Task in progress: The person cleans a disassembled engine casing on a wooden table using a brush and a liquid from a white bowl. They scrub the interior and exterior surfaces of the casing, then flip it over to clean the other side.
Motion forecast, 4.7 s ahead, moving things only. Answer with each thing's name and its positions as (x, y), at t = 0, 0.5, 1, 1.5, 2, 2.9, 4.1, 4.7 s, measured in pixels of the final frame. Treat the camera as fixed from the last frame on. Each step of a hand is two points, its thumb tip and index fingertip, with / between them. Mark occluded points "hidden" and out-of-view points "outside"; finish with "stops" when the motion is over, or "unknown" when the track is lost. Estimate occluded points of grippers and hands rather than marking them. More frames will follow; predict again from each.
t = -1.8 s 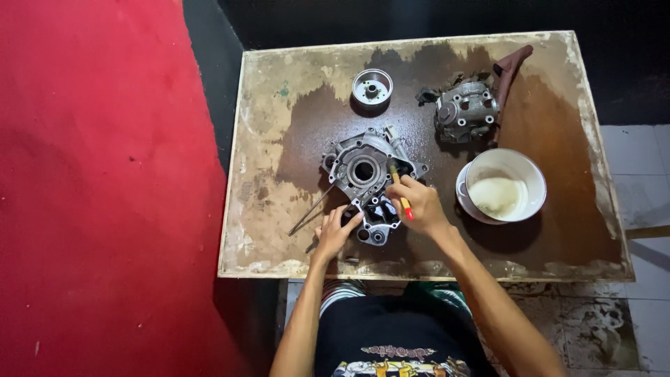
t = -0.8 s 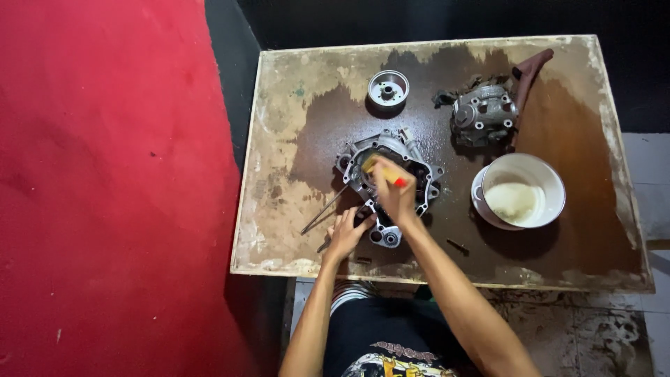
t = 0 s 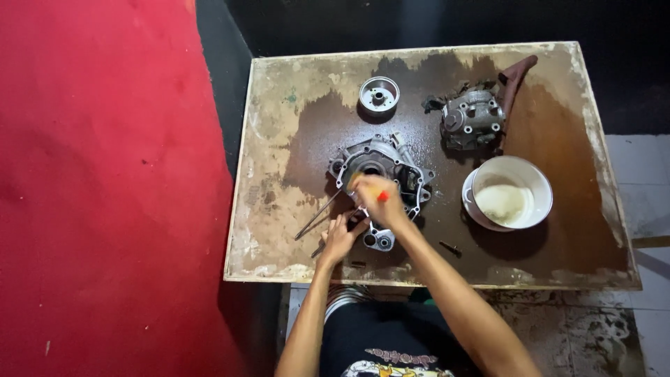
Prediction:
yellow paintbrush with red tip: (366, 186) (366, 189) (366, 185) (361, 188) (358, 194) (375, 181) (519, 208) (512, 198)
left hand: (368, 223)/(355, 213) (363, 222)/(347, 210) (351, 217)/(352, 210) (357, 219)/(351, 205) (358, 223)/(353, 210) (367, 222)/(357, 208) (400, 239)/(349, 201) (398, 243)/(351, 207)
right hand: (361, 183)/(354, 182) (364, 184)/(359, 181) (362, 184)/(355, 182) (358, 186)/(352, 183) (352, 197)/(348, 195) (363, 187)/(357, 183) (535, 210)/(530, 207) (527, 193)/(524, 201)

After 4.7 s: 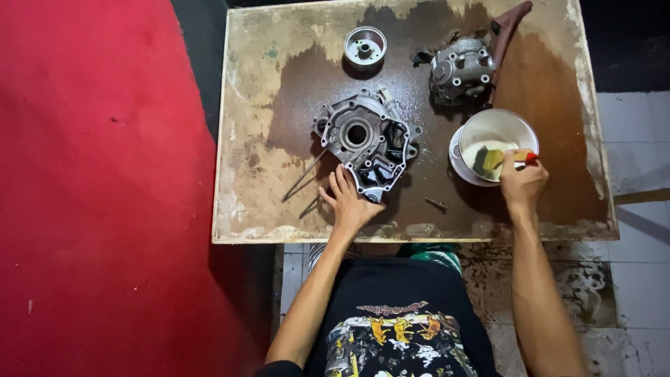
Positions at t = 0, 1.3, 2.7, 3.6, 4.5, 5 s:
yellow paintbrush with red tip: (500, 159) (413, 156) (403, 160) (408, 152) (403, 166) (393, 167)
right hand: (515, 153)/(512, 161) (418, 156)/(417, 160) (409, 156)/(408, 160) (410, 149)/(407, 156) (403, 164)/(400, 167) (398, 173)/(396, 177)

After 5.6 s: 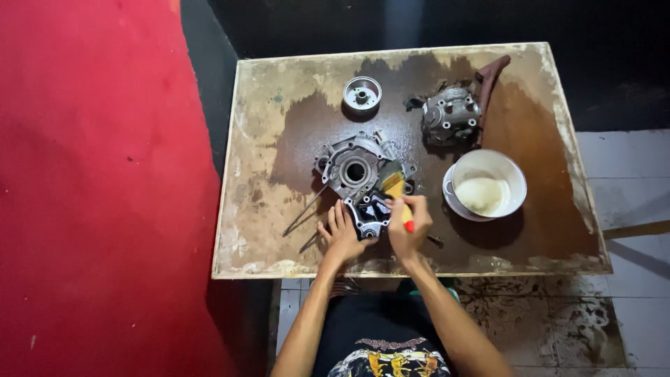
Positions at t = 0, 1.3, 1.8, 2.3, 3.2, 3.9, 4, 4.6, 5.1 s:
yellow paintbrush with red tip: (399, 196) (404, 197) (395, 195) (387, 206) (399, 188) (393, 189) (371, 215) (368, 175) (347, 194)
right hand: (401, 199)/(400, 200) (407, 197)/(402, 200) (401, 193)/(397, 194) (387, 204)/(385, 206) (405, 187)/(402, 190) (397, 193)/(397, 195) (380, 211)/(379, 214) (367, 178)/(368, 182) (345, 195)/(347, 194)

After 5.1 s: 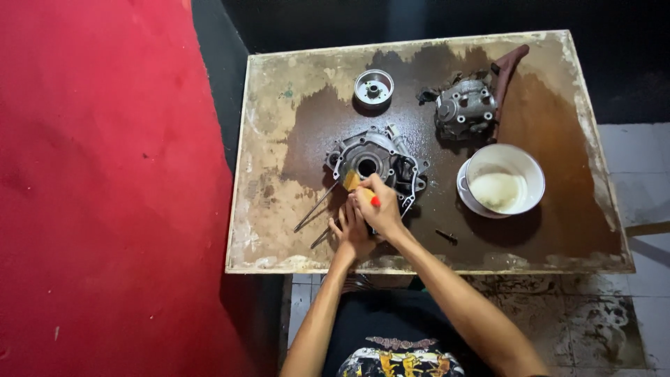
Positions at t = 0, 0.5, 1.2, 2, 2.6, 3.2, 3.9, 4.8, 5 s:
yellow paintbrush with red tip: (359, 188) (374, 173) (374, 176) (357, 185) (360, 181) (378, 174) (386, 176) (388, 184) (393, 173)
right hand: (357, 189)/(360, 188) (375, 173)/(377, 172) (378, 176)/(377, 178) (354, 189)/(356, 188) (363, 189)/(361, 190) (374, 184)/(372, 187) (385, 180)/(384, 182) (385, 189)/(384, 191) (398, 178)/(398, 181)

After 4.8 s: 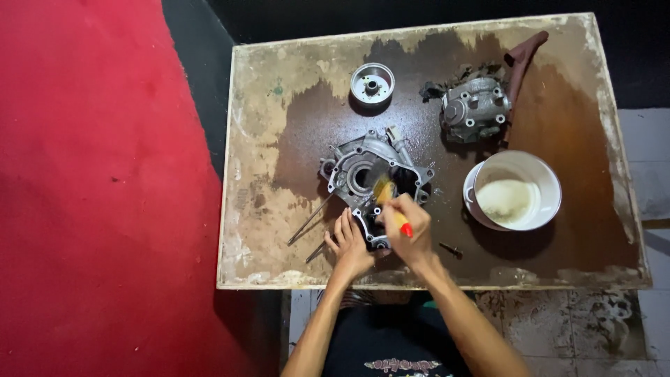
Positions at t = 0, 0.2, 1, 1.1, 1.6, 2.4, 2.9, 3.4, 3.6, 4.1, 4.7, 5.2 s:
yellow paintbrush with red tip: (390, 202) (396, 190) (420, 186) (414, 194) (424, 197) (418, 202) (417, 204) (425, 205) (415, 211) (414, 206) (411, 209) (419, 211)
right hand: (387, 208)/(386, 209) (401, 196)/(401, 199) (420, 202)/(419, 197) (417, 209)/(411, 199) (419, 208)/(416, 205) (418, 209)/(414, 209) (413, 206)/(411, 208) (425, 204)/(424, 206) (416, 208)/(413, 212) (407, 206)/(402, 209) (411, 213)/(408, 214) (413, 214)/(412, 214)

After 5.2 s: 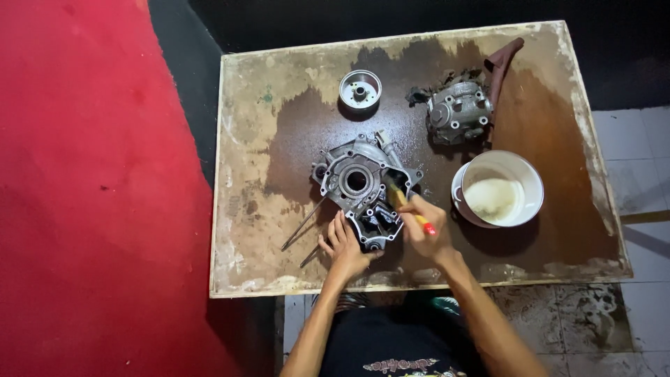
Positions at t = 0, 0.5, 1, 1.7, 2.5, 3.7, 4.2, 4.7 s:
yellow paintbrush with red tip: (409, 207) (418, 208) (466, 222) (468, 225) (471, 219) (458, 169) (467, 188) (461, 186)
silver engine casing with long studs: (365, 192) (365, 192) (364, 188) (362, 172) (380, 164) (394, 180) stops
left hand: (383, 255)/(338, 215) (383, 255)/(339, 218) (409, 237)/(384, 204) (394, 197)/(385, 182) (366, 159)/(360, 151) (395, 179)/(384, 166) (398, 179)/(385, 167) (393, 180)/(382, 166)
right hand: (403, 210)/(403, 210) (426, 210)/(421, 213) (468, 227)/(468, 224) (472, 228)/(471, 225) (478, 222)/(479, 218) (465, 169)/(464, 166) (466, 189)/(472, 194) (472, 182)/(483, 174)

